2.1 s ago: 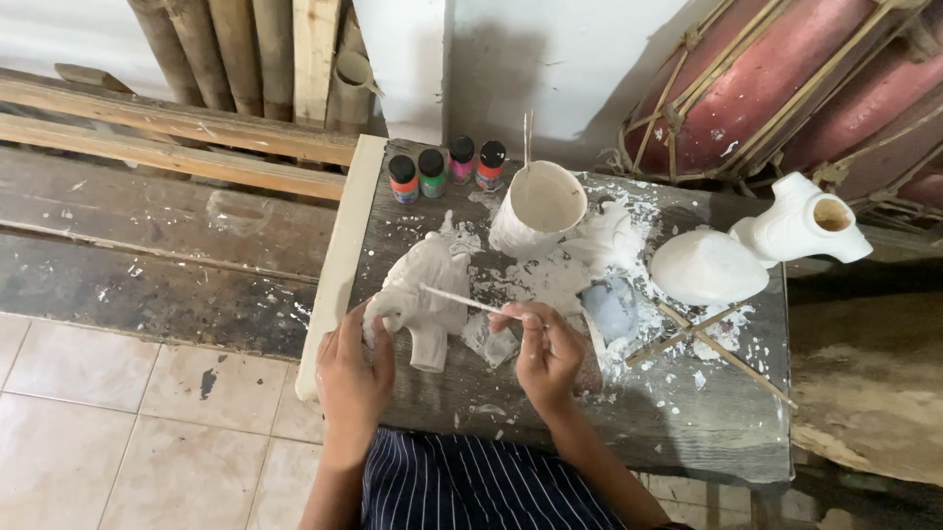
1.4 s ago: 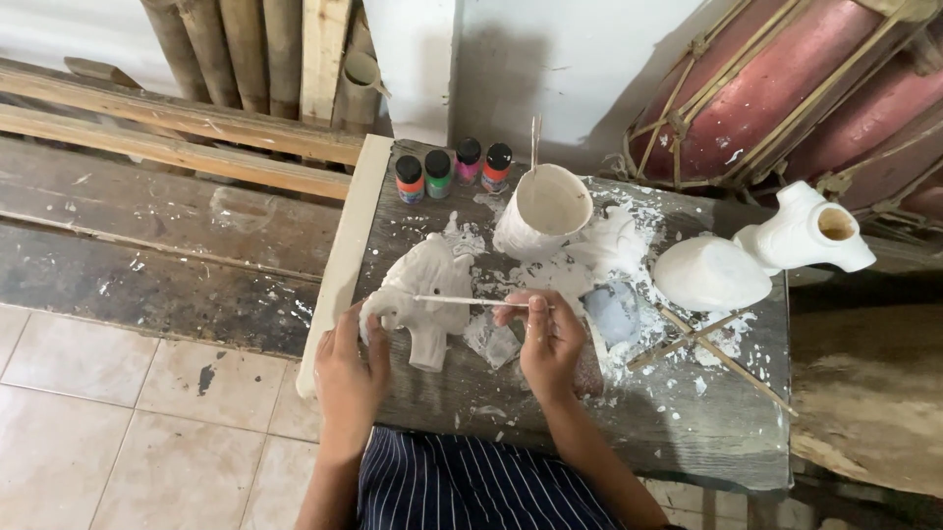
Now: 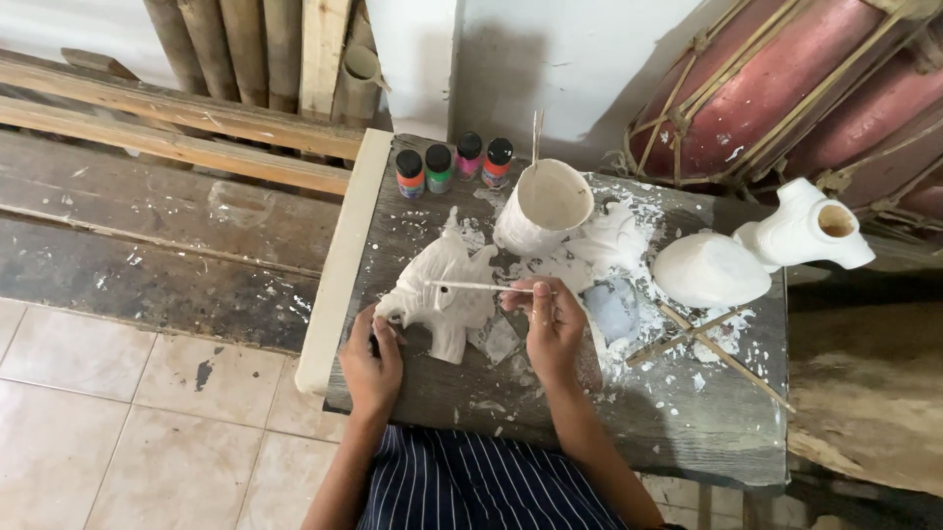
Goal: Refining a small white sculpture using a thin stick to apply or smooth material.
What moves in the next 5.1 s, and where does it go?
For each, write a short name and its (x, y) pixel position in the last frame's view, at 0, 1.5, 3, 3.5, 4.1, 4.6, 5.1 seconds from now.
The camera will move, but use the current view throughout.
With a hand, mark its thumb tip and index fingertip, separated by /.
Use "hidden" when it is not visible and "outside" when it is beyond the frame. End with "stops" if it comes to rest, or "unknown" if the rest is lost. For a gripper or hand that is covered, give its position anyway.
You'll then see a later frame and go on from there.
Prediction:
thin white-coated stick: (486, 287) (488, 290) (496, 277) (504, 275) (485, 300) (477, 301) (494, 285)

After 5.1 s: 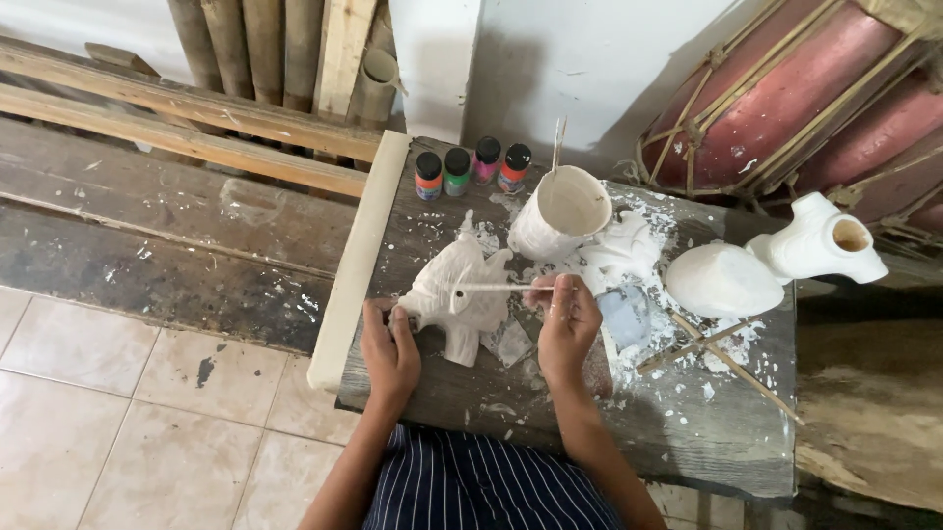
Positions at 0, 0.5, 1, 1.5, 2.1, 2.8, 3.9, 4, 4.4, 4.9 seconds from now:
thin white-coated stick: (510, 287) (522, 277) (521, 273) (514, 277) (496, 302) (512, 297) (513, 288) (501, 303) (516, 287) (517, 291)

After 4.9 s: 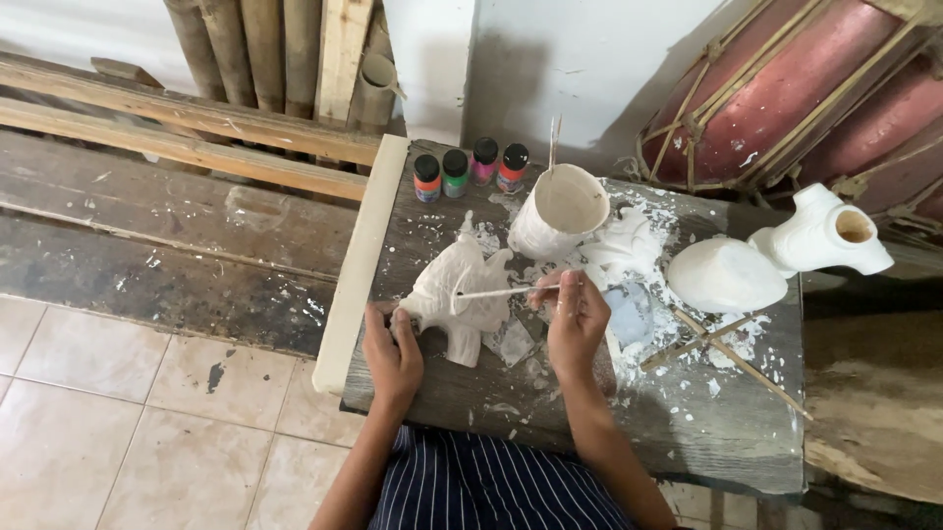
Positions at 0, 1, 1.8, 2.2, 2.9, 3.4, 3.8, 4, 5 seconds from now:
thin white-coated stick: (517, 290) (508, 297) (519, 287) (535, 300) (531, 281) (527, 287) (528, 286) (527, 299) (528, 309)
right hand: (575, 273)/(547, 283) (564, 275)/(535, 290) (580, 274)/(550, 286) (601, 291)/(570, 299) (590, 281)/(561, 285) (584, 289)/(558, 294) (586, 289)/(557, 292) (588, 292)/(558, 300) (588, 304)/(558, 311)

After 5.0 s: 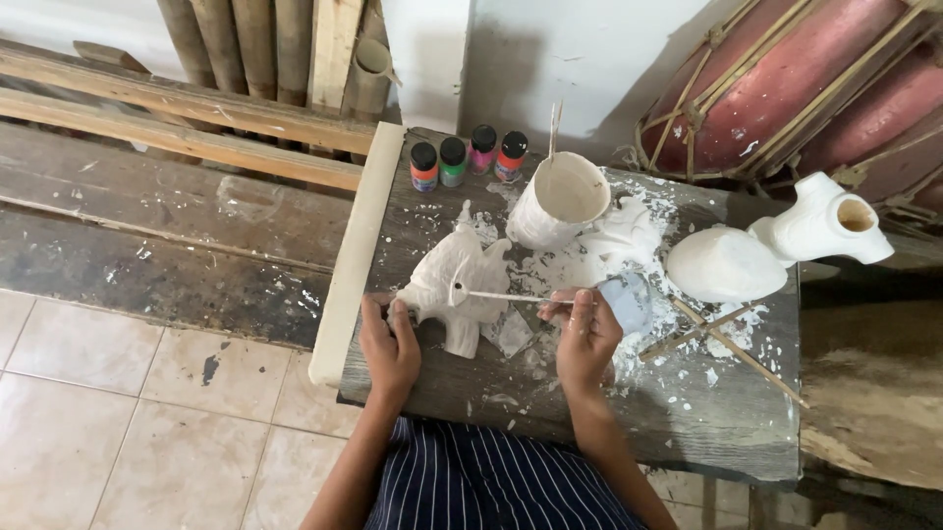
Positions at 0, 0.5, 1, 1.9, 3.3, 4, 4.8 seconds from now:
thin white-coated stick: (528, 299) (529, 275) (521, 287) (519, 287) (517, 295) (524, 277) (507, 288)
right hand: (589, 294)/(557, 301) (592, 281)/(563, 280) (584, 290)/(553, 293) (579, 284)/(550, 288) (576, 284)/(546, 294) (581, 280)/(552, 282) (549, 283)/(528, 292)

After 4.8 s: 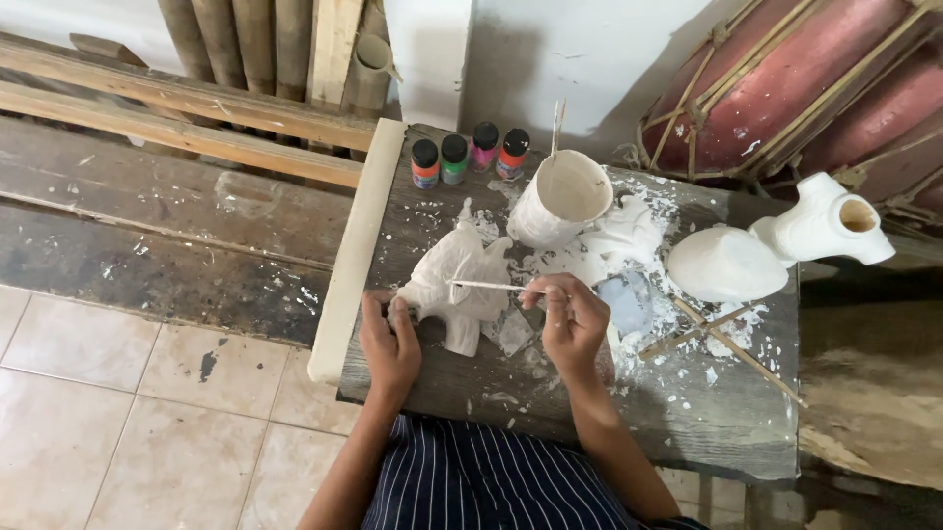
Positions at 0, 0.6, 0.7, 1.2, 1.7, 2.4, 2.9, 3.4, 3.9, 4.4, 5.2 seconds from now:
thin white-coated stick: (508, 287) (522, 274) (522, 276) (528, 277) (535, 275) (537, 275) (537, 275) (536, 301) (547, 287) (553, 282) (550, 305)
right hand: (551, 283)/(530, 291) (582, 281)/(553, 283) (578, 281)/(550, 286) (587, 280)/(558, 284) (586, 279)/(557, 283) (591, 279)/(561, 283) (590, 279)/(560, 284) (593, 287)/(563, 298) (603, 291)/(572, 294) (606, 287)/(574, 291) (608, 290)/(576, 304)

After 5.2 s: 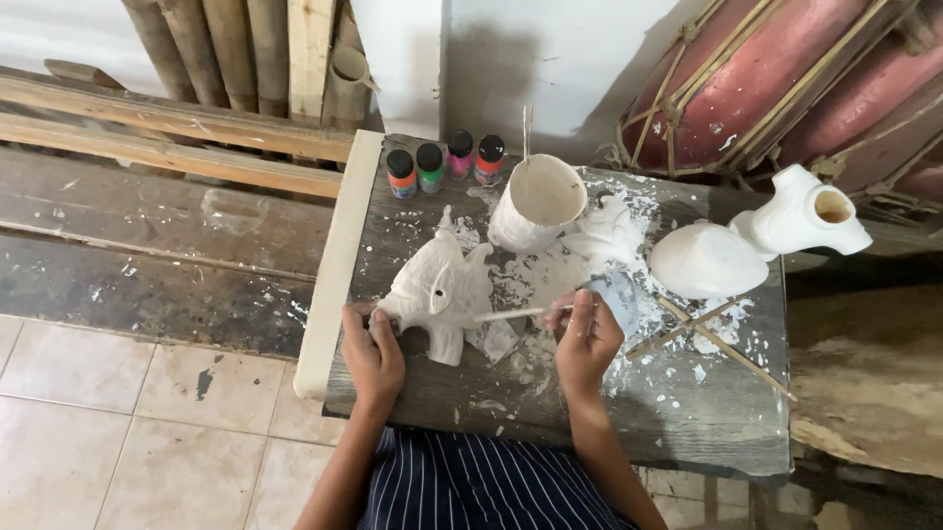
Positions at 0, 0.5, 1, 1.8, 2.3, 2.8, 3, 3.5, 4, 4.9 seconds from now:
thin white-coated stick: (530, 311) (540, 290) (536, 309) (528, 307) (523, 276) (516, 267) (509, 299) (507, 307) (507, 312) (521, 282)
right hand: (586, 294)/(556, 308) (591, 289)/(562, 296) (595, 293)/(562, 307) (581, 286)/(551, 299) (579, 275)/(549, 280) (566, 273)/(539, 275) (565, 284)/(538, 293) (562, 288)/(535, 301) (563, 289)/(534, 306) (573, 279)/(544, 284)

